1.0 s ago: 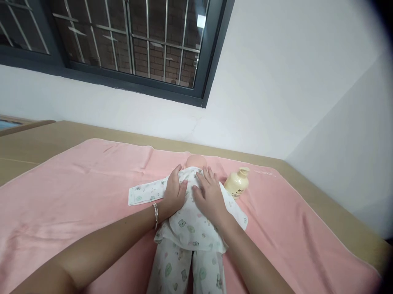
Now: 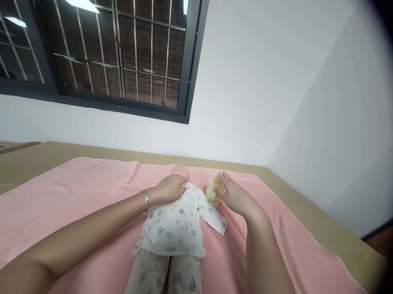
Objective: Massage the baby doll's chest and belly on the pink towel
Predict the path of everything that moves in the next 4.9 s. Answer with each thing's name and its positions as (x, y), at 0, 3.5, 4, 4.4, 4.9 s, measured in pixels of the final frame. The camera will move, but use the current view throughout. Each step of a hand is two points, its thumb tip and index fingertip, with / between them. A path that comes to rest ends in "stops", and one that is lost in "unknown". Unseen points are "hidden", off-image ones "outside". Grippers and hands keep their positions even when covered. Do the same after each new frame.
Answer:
baby doll in white patterned pajamas: (173, 225) (181, 230) (181, 230) (177, 234) (183, 235)

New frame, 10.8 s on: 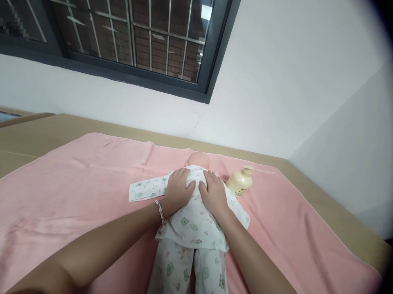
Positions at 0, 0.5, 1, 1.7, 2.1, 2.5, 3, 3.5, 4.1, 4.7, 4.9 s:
left hand: (192, 180)/(192, 172) (192, 181)/(192, 172) (192, 180)/(192, 171) (192, 180)/(193, 173) (193, 179)/(198, 172) (192, 180)/(195, 175) (193, 180)/(200, 173) (193, 180)/(196, 172) (192, 181)/(198, 177) (192, 180)/(194, 174) (192, 180)/(194, 174)

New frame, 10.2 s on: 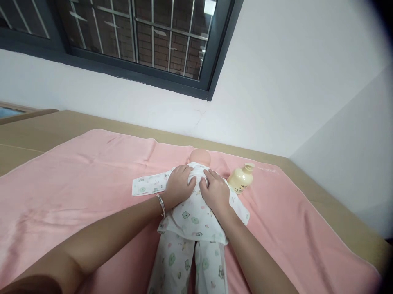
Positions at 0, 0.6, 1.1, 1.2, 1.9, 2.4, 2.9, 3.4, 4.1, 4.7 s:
left hand: (193, 177)/(194, 173) (194, 176)/(196, 169) (193, 176)/(195, 166) (193, 176)/(194, 166) (192, 175)/(193, 165) (192, 175)/(193, 165) (192, 175)/(194, 167) (221, 176)/(222, 168) (233, 167)/(241, 174) (204, 163)/(216, 168)
right hand: (204, 178)/(203, 170) (204, 178)/(203, 168) (201, 180)/(203, 165) (200, 180)/(200, 167) (200, 181)/(200, 168) (201, 180)/(199, 169) (205, 204)/(202, 180) (249, 173)/(250, 155) (247, 159)/(241, 166) (245, 162)/(238, 169)

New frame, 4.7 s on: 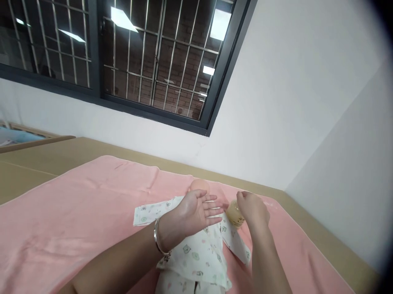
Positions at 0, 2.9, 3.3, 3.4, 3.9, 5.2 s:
right hand: (243, 194)/(237, 200) outside/(173, 245) outside/(182, 237) (191, 274)/(190, 224) (209, 206)/(206, 195) (201, 208)/(204, 198)

